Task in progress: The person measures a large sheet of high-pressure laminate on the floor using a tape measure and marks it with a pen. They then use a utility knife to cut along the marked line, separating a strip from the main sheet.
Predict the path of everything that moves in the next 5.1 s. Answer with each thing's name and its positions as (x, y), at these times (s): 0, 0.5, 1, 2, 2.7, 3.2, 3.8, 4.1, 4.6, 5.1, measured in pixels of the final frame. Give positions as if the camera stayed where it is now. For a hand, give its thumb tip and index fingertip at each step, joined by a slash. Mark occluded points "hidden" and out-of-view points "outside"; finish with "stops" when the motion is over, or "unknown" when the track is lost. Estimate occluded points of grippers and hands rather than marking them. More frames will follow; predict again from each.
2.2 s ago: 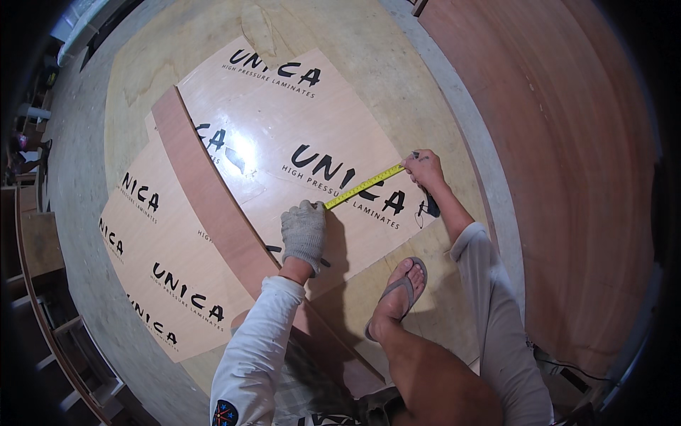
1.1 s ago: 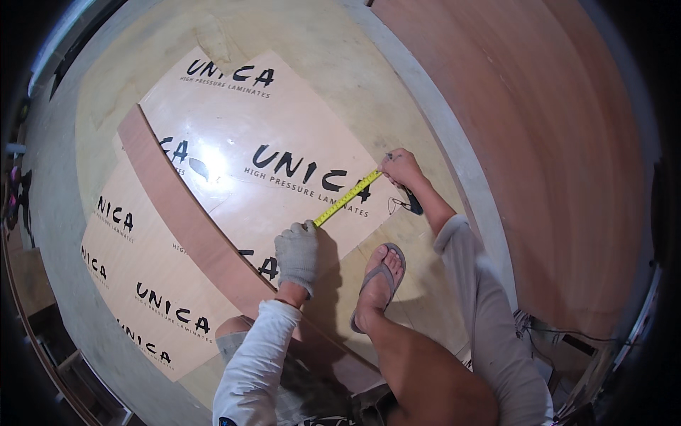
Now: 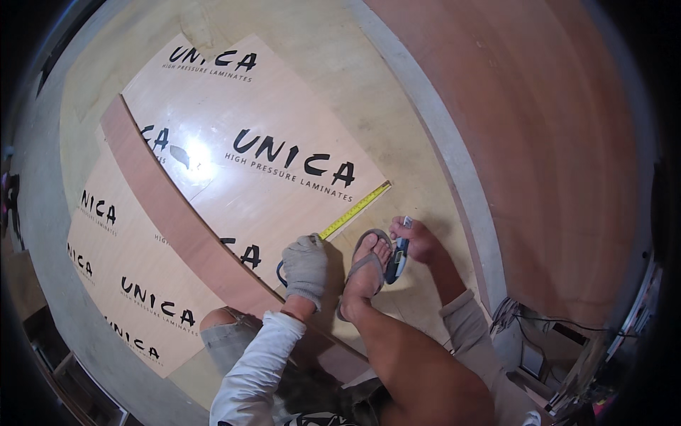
yellow and black tape measure: (316, 240) (315, 238) (317, 239) (336, 228) (322, 240) (367, 237) (408, 226) (405, 225) (388, 231) (332, 246)
dark-handled utility knife: (397, 259) (401, 239) (405, 220) (406, 225) (405, 224) (394, 220) (402, 211) (406, 207) (412, 200) (396, 229)
left hand: (315, 248)/(312, 237) (314, 247)/(310, 240) (315, 245)/(311, 242) (337, 240)/(333, 226) (316, 252)/(316, 236) (376, 244)/(364, 237) (415, 227)/(390, 213) (413, 228)/(396, 222) (397, 236)/(385, 230) (329, 257)/(326, 250)
right hand: (393, 227)/(395, 232) (349, 213)/(355, 205) (386, 180)/(389, 178) (385, 181)/(392, 180) (384, 180)/(390, 181) (383, 173)/(384, 171) (367, 175)/(371, 172) (366, 176)/(370, 170) (384, 164)/(390, 166) (374, 193)/(379, 190)

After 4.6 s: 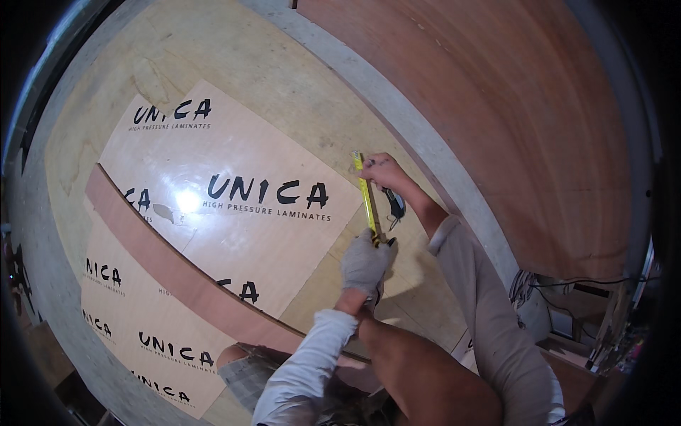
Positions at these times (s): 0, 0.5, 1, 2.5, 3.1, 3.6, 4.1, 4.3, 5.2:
yellow and black tape measure: (376, 240) (324, 266) (326, 260) (292, 294) (305, 273) (303, 276) stops
dark-handled utility knife: (394, 202) (384, 235) (388, 243) (395, 228) (407, 258) (395, 291) (358, 221) (348, 219) (367, 209)
left hand: (384, 242)/(373, 239) (323, 277)/(319, 272) (337, 265)/(320, 243) (293, 299)/(290, 296) (305, 281)/(304, 277) (303, 282)/(299, 279) (297, 287)/(297, 279) stops
right hand: (358, 174)/(365, 174) (354, 205)/(359, 201) (345, 227)/(345, 228) (360, 202)/(361, 199) (391, 216)/(392, 219) (393, 242)/(384, 251) (357, 219)/(355, 217) (349, 219)/(348, 218) (335, 236)/(336, 236)

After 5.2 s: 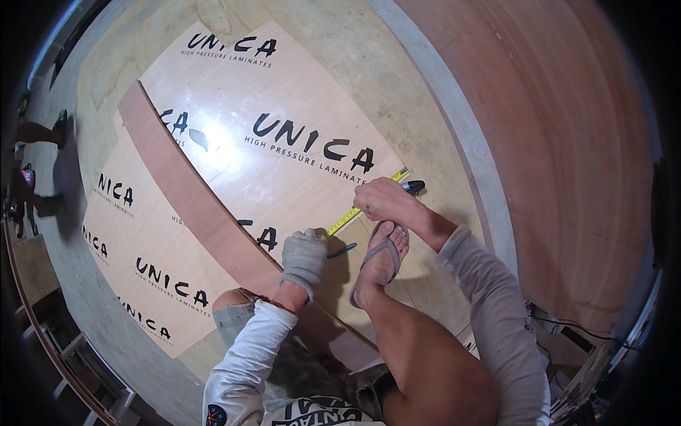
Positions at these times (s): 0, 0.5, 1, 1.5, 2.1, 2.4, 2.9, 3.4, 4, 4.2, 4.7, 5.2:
yellow and black tape measure: (321, 234) (322, 235) (323, 236) (333, 248) (337, 247) (336, 247) (273, 254) (228, 287) (268, 284) (272, 282) (256, 267) (256, 269)
dark-handled utility knife: (404, 187) (403, 184) (384, 172) (420, 210) (411, 215) (412, 197) (434, 281) hidden hidden hidden hidden hidden
left hand: (317, 246)/(318, 235) (323, 241)/(316, 238) (324, 242)/(319, 238) (330, 254)/(331, 245) (334, 254)/(331, 251) (332, 254)/(332, 248) (280, 262)/(274, 239) (230, 277)/(221, 261) (272, 271)/(263, 260) (272, 271)/(261, 264) (256, 254)/(243, 245) (259, 257)/(243, 243)
right hand: (367, 205)/(368, 205) (365, 205)/(366, 205) (357, 208)/(357, 209) (373, 210)/(374, 210) (365, 215)/(365, 213) (369, 186)/(371, 182) (430, 256)/(438, 256) (399, 334)/(404, 331) (467, 280)/(475, 273) (471, 272)/(478, 268) (468, 274)/(475, 268) (474, 272)/(482, 266)

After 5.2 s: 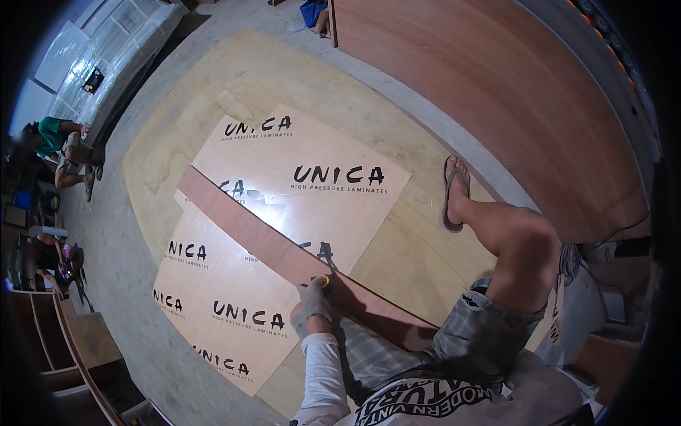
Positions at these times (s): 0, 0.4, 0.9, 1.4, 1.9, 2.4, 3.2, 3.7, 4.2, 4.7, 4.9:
yellow and black tape measure: (320, 282) (321, 280) (352, 255) (358, 246) (285, 289) (273, 297) stops
dark-handled utility knife: hidden hidden hidden hidden hidden (493, 305) (474, 322) (439, 285) (451, 242) (449, 249) (447, 250)
long reddish plywood strip: (285, 258) (297, 254) (323, 218) (333, 209) (334, 209) (334, 209) (334, 209) (336, 206) (357, 172) stops
left hand: (321, 277)/(306, 272) (322, 276)/(305, 272) (351, 255)/(338, 249) (359, 247)/(347, 233) (279, 278)/(272, 274) (267, 287)/(253, 277) (357, 250)/(326, 232) (358, 244)/(331, 227) (390, 234)/(370, 218) (416, 244)/(395, 226) (415, 244)/(395, 226)
right hand: (490, 222)/(497, 217) (490, 223)/(496, 217) (488, 225)/(494, 219) (487, 231)/(494, 222) (484, 223)/(489, 213) (482, 292)/(484, 283) (471, 310)/(472, 309) (425, 294)/(440, 262) (449, 252)/(447, 217) (446, 258)/(451, 222) (446, 259)/(448, 223)

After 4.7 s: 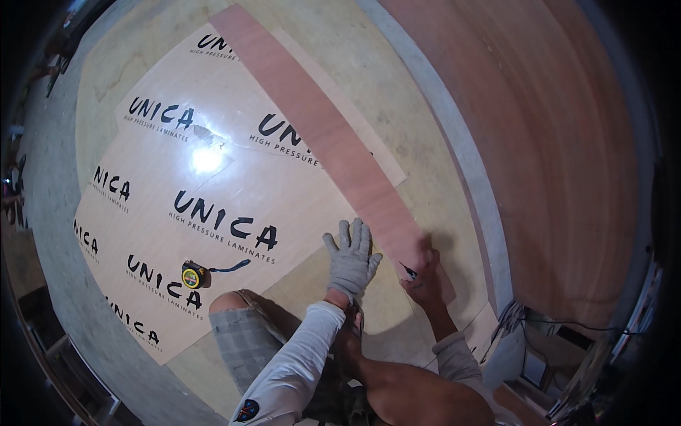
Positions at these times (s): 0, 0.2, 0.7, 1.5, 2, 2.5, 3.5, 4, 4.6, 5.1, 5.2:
long reddish plywood strip: (340, 152) (337, 151) (333, 142) (334, 135) (332, 135) (328, 132) (316, 118) (324, 128) stops
left hand: (379, 256)/(363, 227) (377, 256)/(363, 227) (372, 233)/(364, 206) (383, 204)/(396, 194) (391, 204)/(393, 195) (389, 206)/(391, 196) (371, 179)/(374, 171) (375, 189)/(385, 184) (382, 190)/(390, 184) stops

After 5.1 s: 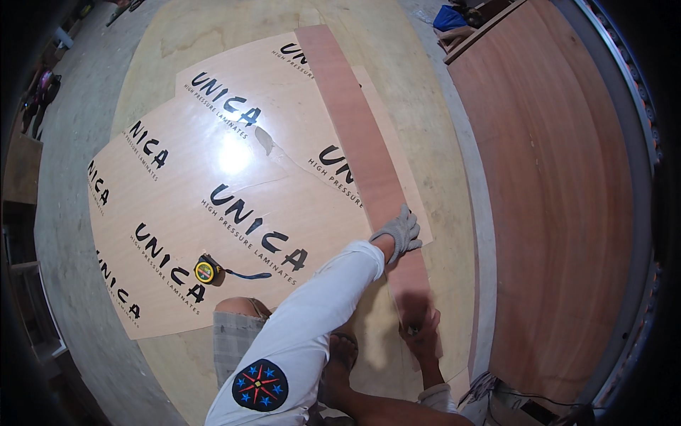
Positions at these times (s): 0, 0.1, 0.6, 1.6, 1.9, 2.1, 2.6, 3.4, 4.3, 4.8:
dark-handled utility knife: (412, 329) (411, 330) (411, 328) (411, 328) (412, 328) (411, 329) (412, 329) (425, 331) (412, 262) (373, 216)
long reddish plywood strip: (373, 176) (373, 176) (379, 199) (378, 198) (377, 197) (377, 197) (377, 198) (382, 189) (382, 188) (377, 179)
left hand: (404, 247)/(412, 242) (403, 247)/(413, 242) (311, 270)/(303, 242) (312, 270)/(304, 243) (313, 270)/(305, 243) (313, 270)/(305, 242) (313, 271)/(305, 243) (316, 271)/(308, 245) (363, 164)/(364, 148) (361, 163)/(363, 147)
right hand: (402, 329)/(429, 304) (402, 328)/(429, 303) (403, 329)/(434, 300) (402, 329)/(432, 301) (403, 329)/(432, 302) (402, 329)/(431, 302) (402, 328)/(433, 300) (412, 334)/(432, 315) (414, 280)/(418, 256) (378, 231)/(376, 207)

